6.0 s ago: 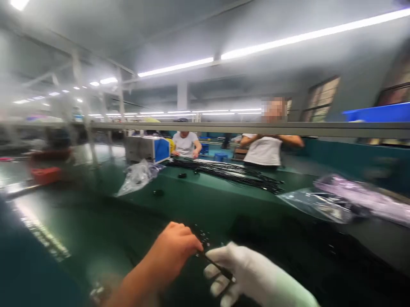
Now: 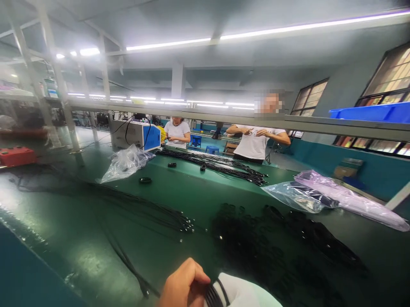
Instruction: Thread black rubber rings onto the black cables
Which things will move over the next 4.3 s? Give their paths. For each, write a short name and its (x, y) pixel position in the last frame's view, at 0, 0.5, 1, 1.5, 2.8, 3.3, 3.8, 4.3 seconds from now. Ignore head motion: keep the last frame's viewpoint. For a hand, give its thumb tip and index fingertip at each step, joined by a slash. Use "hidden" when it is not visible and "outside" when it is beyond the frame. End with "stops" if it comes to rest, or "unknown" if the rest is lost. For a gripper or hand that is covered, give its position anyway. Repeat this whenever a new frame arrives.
black cable: (215, 295) (214, 287) (214, 278) (212, 273) (246, 243) (231, 247) (232, 261) (214, 263)
black rubber ring: hidden hidden hidden hidden hidden (217, 255) (218, 260) (219, 266)

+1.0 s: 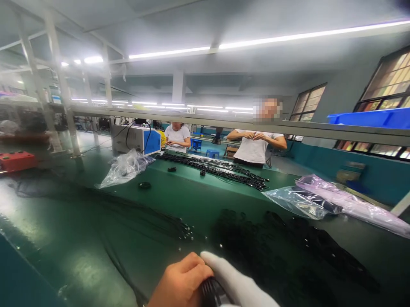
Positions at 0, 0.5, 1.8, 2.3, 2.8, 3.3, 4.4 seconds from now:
black cable: (213, 292) (211, 286) (247, 253) (232, 257) (232, 273) (214, 275) (218, 268)
black rubber ring: hidden hidden hidden (217, 266) (218, 272) (219, 278) (217, 264)
left hand: (201, 277)/(217, 286) (202, 273)/(205, 258) (213, 281)/(221, 275) (225, 267)/(216, 271) (203, 294)/(204, 294) (208, 306)/(220, 262) (220, 260)/(223, 247)
right hand: (216, 299)/(210, 256) (207, 294)/(197, 291) (235, 244)/(234, 237) (217, 257)/(221, 247) (223, 303)/(221, 284) (208, 293)/(206, 247) (220, 266)/(205, 254)

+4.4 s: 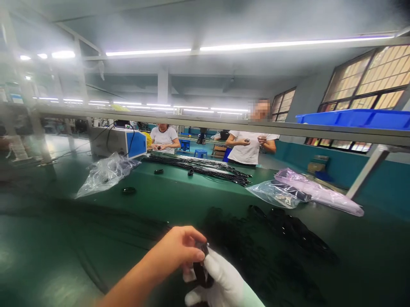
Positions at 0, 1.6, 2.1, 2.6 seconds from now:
right hand: (203, 264)/(190, 254) (252, 218)/(253, 210) unknown

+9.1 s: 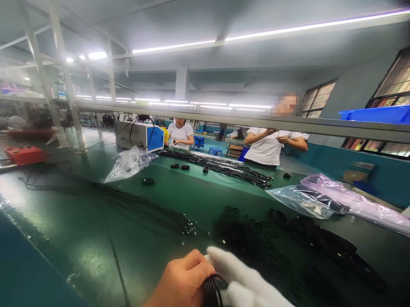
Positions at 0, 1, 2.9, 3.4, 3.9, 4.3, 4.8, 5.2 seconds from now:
black cable: (213, 291) (209, 285) hidden (221, 272) (231, 281) (236, 269) (227, 277) (222, 261)
black rubber ring: hidden hidden hidden (218, 273) (217, 284) (220, 279) (224, 271) hidden
left hand: (201, 279)/(216, 282) (201, 275)/(202, 272) unknown
right hand: (227, 292)/(214, 257) (197, 300)/(193, 298) unknown

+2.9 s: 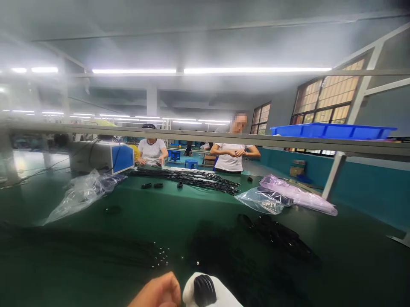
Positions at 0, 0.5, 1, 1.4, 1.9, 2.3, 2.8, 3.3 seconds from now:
black cable: hidden (190, 302) outside (200, 293) (191, 306) (187, 288) (182, 302) (178, 300)
black rubber ring: hidden (187, 304) outside outside (188, 300) hidden hidden hidden

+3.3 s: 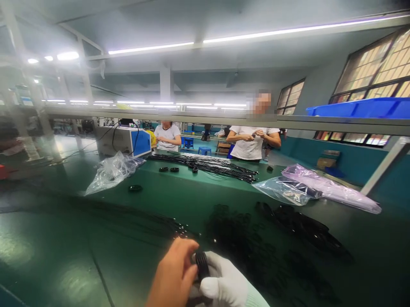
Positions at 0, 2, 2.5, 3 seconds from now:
black cable: (100, 273) hidden hidden (187, 293)

